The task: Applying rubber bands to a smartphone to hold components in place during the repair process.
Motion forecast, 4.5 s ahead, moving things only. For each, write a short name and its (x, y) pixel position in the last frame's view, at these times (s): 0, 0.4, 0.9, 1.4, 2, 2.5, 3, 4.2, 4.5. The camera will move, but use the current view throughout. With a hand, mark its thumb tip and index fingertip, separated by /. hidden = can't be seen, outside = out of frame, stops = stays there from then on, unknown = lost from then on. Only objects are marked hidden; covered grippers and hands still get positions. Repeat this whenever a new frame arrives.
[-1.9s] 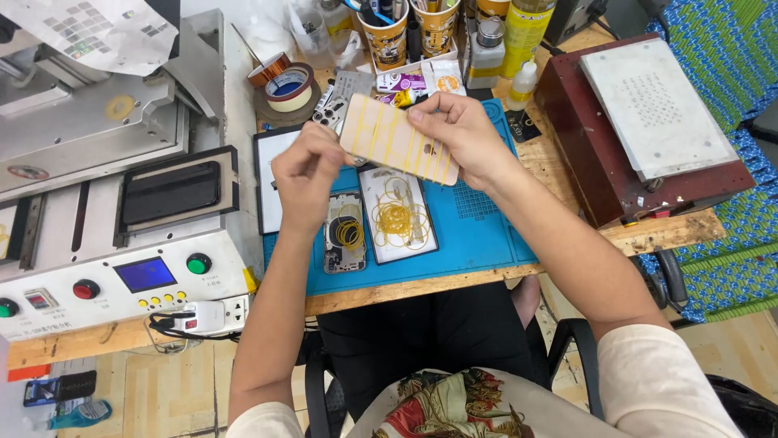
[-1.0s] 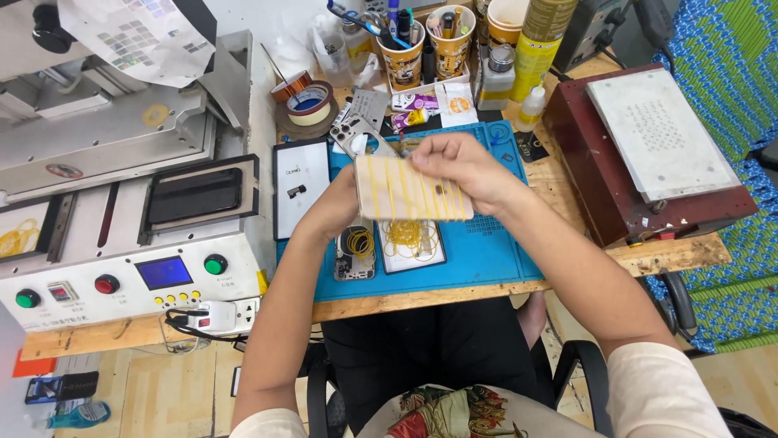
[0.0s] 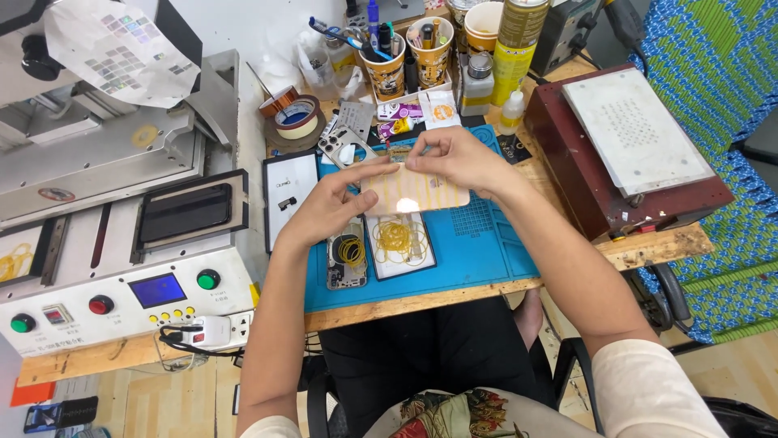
gold smartphone housing: (415, 190) (397, 146) (390, 137) (389, 138) (391, 139) stops
yellow rubber band: (395, 170) (390, 142) (374, 128) (373, 126) (375, 127) (377, 129) stops
left hand: (380, 188)/(391, 164) (399, 182)/(390, 139) (364, 158)/(352, 168) (372, 167)/(372, 165) (372, 167)/(372, 165) (377, 171)/(378, 166) (365, 161)/(365, 154) stops
right hand: (413, 162)/(412, 163) (414, 128)/(413, 120) (410, 125)/(414, 114) (413, 129)/(426, 118) (417, 128)/(429, 120) (421, 127)/(429, 120) (411, 126)/(416, 108) (406, 130)/(407, 113) (405, 130)/(407, 112)

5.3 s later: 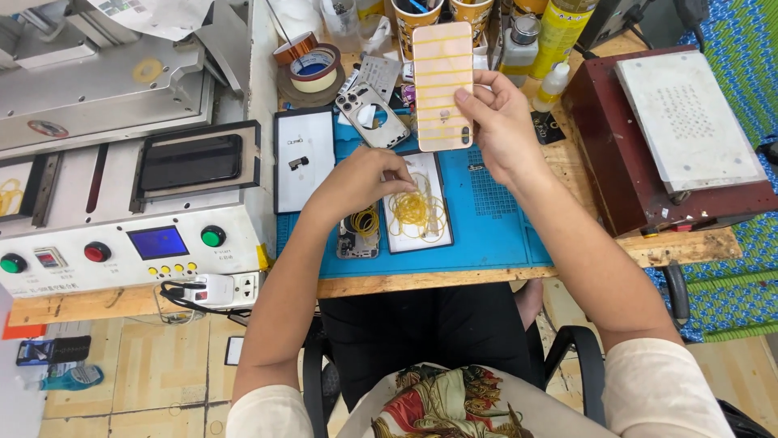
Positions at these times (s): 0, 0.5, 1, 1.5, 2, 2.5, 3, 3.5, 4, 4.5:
gold smartphone housing: (444, 86) (441, 100) (408, 148) (412, 166) (415, 176) (426, 172) (428, 167) (454, 126) (465, 117) (433, 211)
yellow rubber band: (411, 191) (400, 150) (363, 110) (390, 117) (398, 114) (395, 107) (397, 119) (407, 121) (411, 120) (395, 170)
left hand: (416, 192)/(409, 190) (395, 142)/(397, 144) (348, 94)/(338, 76) (382, 115)/(374, 102) (377, 109)/(375, 97) (387, 117)/(386, 97) (390, 119)/(389, 101) (394, 131)/(382, 113) (395, 125)/(393, 151) (385, 129)/(407, 163)
right hand: (456, 91)/(463, 81) (455, 94)/(451, 72) (416, 136)/(408, 114) (409, 149)/(398, 125) (411, 160)/(403, 143) (412, 148)/(404, 106) (416, 142)/(408, 126) (454, 92)/(455, 87) (468, 84)/(464, 73) (407, 194)/(396, 192)

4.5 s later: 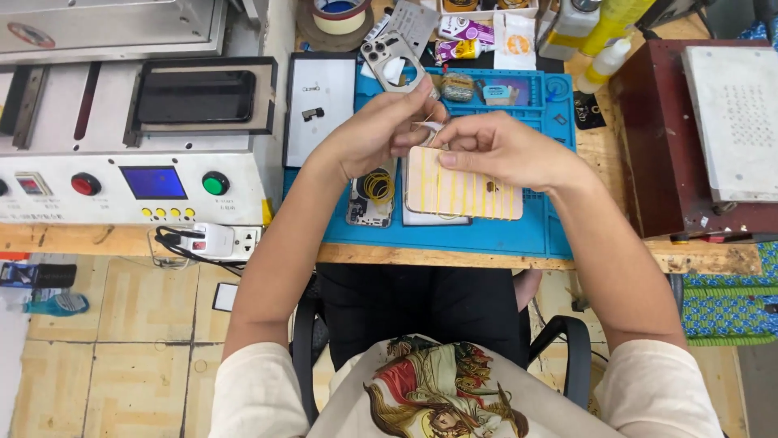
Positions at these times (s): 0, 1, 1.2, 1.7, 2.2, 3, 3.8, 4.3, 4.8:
gold smartphone housing: (464, 184) (487, 94) (489, 93) (490, 92) (490, 93) (488, 92) (486, 80) (501, 38) (488, 59)
yellow rubber band: (430, 131) (466, 61) (465, 58) (467, 56) (467, 56) (467, 53) hidden hidden hidden
yellow rubber band: hidden hidden hidden hidden hidden hidden hidden (439, 161) (443, 145)
left hand: (429, 81)/(444, 124) (443, 92)/(434, 30) (439, 91)/(443, 52) (440, 92)/(446, 57) (441, 90)/(443, 55) (429, 78)/(441, 51) (428, 67)/(421, 41) (447, 157)/(442, 157) (444, 129)/(452, 127)
right hand: (440, 160)/(426, 156) (503, 52)/(503, 46) (503, 52)/(502, 46) (505, 56)/(499, 42) (505, 57)/(498, 40) (502, 57)/(503, 41) (503, 64)/(504, 34) (518, 49)/(524, 27) (506, 50)/(504, 40)

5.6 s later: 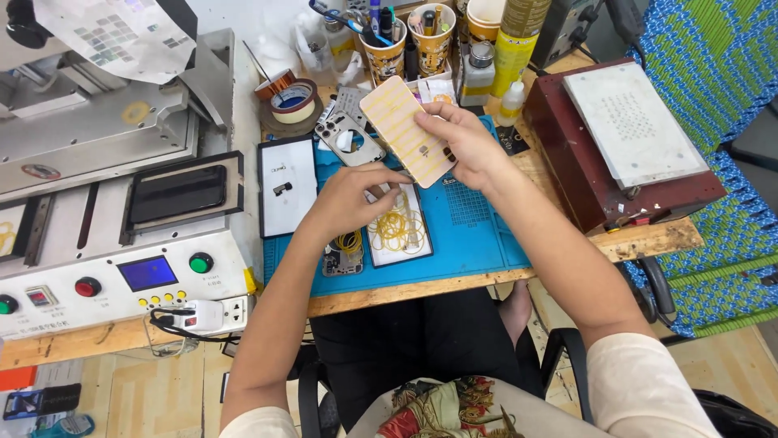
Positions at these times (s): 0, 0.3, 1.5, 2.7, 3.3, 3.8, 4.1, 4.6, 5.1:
gold smartphone housing: (410, 131) (418, 122) (405, 199) (422, 133) (414, 149) (417, 219) (427, 201) (417, 143) (412, 139)
yellow rubber band: (400, 195) (397, 201) (377, 159) (390, 154) (390, 137) (388, 187) (400, 178) (397, 133) (394, 131)
left hand: (396, 192)/(409, 182) (394, 197)/(405, 195) (372, 156)/(375, 152) (386, 166)/(383, 173) (384, 168)/(386, 165) (372, 163)/(386, 183) (381, 157)/(409, 162) (383, 162)/(389, 156) (380, 158)/(352, 120)
right hand: (418, 113)/(415, 112) (429, 102)/(426, 106) (389, 186)/(380, 164) (426, 108)/(426, 106) (415, 117)/(418, 125) (400, 198)/(394, 197) (410, 184)/(405, 183) (418, 116)/(418, 115) (416, 116)/(416, 109)

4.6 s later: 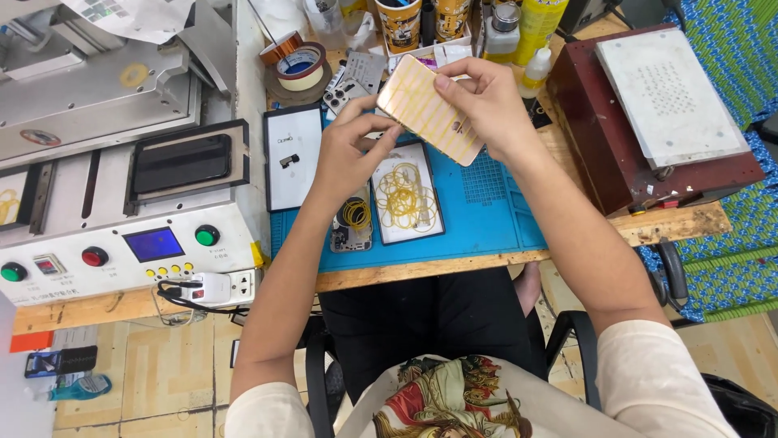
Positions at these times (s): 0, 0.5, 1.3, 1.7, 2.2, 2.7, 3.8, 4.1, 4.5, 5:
gold smartphone housing: (433, 111) (427, 106) (422, 106) (417, 153) (393, 77) (396, 81) (410, 108) (411, 120) stops
yellow rubber band: (412, 100) (409, 97) (401, 88) hidden hidden hidden hidden hidden hidden hidden
left hand: (396, 131)/(402, 124) (393, 126)/(364, 83) (380, 121)/(367, 80) (392, 137)/(383, 95) (392, 127)/(365, 123) (376, 116)/(374, 104) (400, 137)/(335, 52) (404, 152)/(378, 86) stops
right hand: (435, 80)/(435, 80) (434, 80)/(434, 73) (431, 80)/(431, 71) (411, 128)/(406, 113) (418, 96)/(402, 72) (424, 87)/(413, 63) (432, 78)/(430, 80) (450, 61)/(444, 78) (450, 63)/(442, 87) (445, 68)/(433, 88)

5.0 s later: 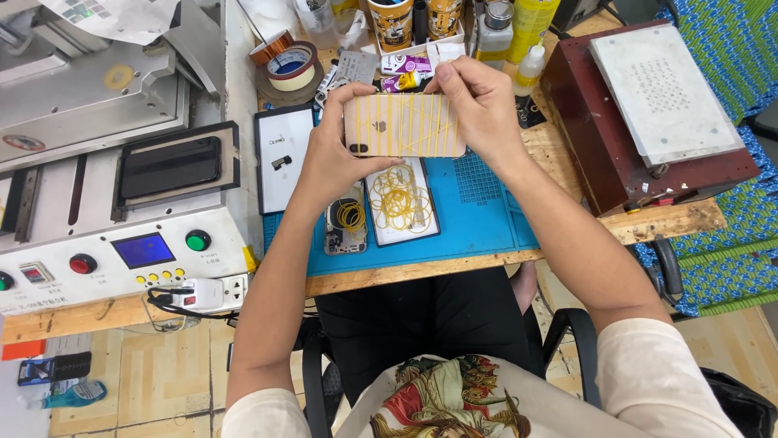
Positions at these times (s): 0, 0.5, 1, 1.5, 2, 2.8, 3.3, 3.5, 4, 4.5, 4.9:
gold smartphone housing: (405, 125) (381, 113) (376, 91) (385, 123) (432, 76) (428, 83) (448, 70) (424, 94) (410, 166) (417, 182) (421, 184)
yellow rubber band: hidden hidden hidden hidden hidden (399, 191) (396, 167) (393, 139) (359, 121) (365, 115) (380, 119)
left hand: (403, 157)/(372, 94) (373, 132)/(353, 96) (325, 90)/(339, 102) (345, 99)/(344, 92) (411, 187)/(397, 170) (402, 192)/(397, 190) (396, 160)/(401, 147) (388, 145)/(388, 137) (354, 113)/(345, 101) (359, 110)/(355, 94) (377, 124)/(367, 93)
right hand: (439, 69)/(427, 90) (423, 96)/(405, 81) (427, 74)/(407, 87) (394, 134)/(389, 95) (407, 96)/(436, 43) (406, 100)/(429, 53) (463, 63)/(418, 50) (433, 74)/(397, 74) (390, 136)/(386, 145) (391, 147)/(373, 126) (390, 151)/(388, 150)

